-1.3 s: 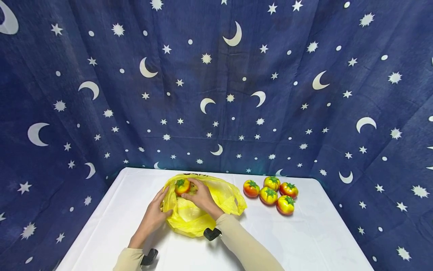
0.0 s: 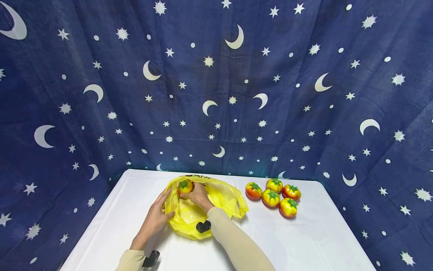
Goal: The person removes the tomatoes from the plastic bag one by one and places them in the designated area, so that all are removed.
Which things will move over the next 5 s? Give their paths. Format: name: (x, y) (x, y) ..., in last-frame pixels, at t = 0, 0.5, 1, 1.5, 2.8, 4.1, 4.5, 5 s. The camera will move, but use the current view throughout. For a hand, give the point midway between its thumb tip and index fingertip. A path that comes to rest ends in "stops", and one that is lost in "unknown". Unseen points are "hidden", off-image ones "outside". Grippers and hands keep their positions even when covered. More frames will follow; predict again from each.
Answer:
red-yellow tomato with green stem: (185, 187) (185, 188) (186, 192) (189, 193) (197, 200) (223, 203) (236, 204) (251, 208)
right hand: (185, 189) (186, 191) (188, 193) (190, 194) (197, 199) (224, 202) (237, 204) (252, 208)

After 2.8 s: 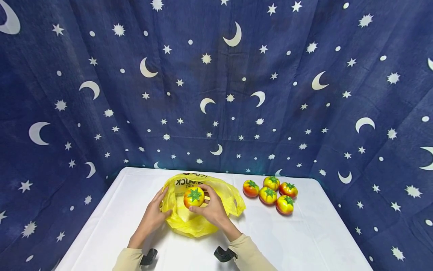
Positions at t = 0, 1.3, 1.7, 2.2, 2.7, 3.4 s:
red-yellow tomato with green stem: (194, 198) (221, 200) (233, 202) (248, 206) (257, 207) (257, 208)
right hand: (195, 197) (221, 199) (234, 202) (250, 205) (258, 207) (259, 208)

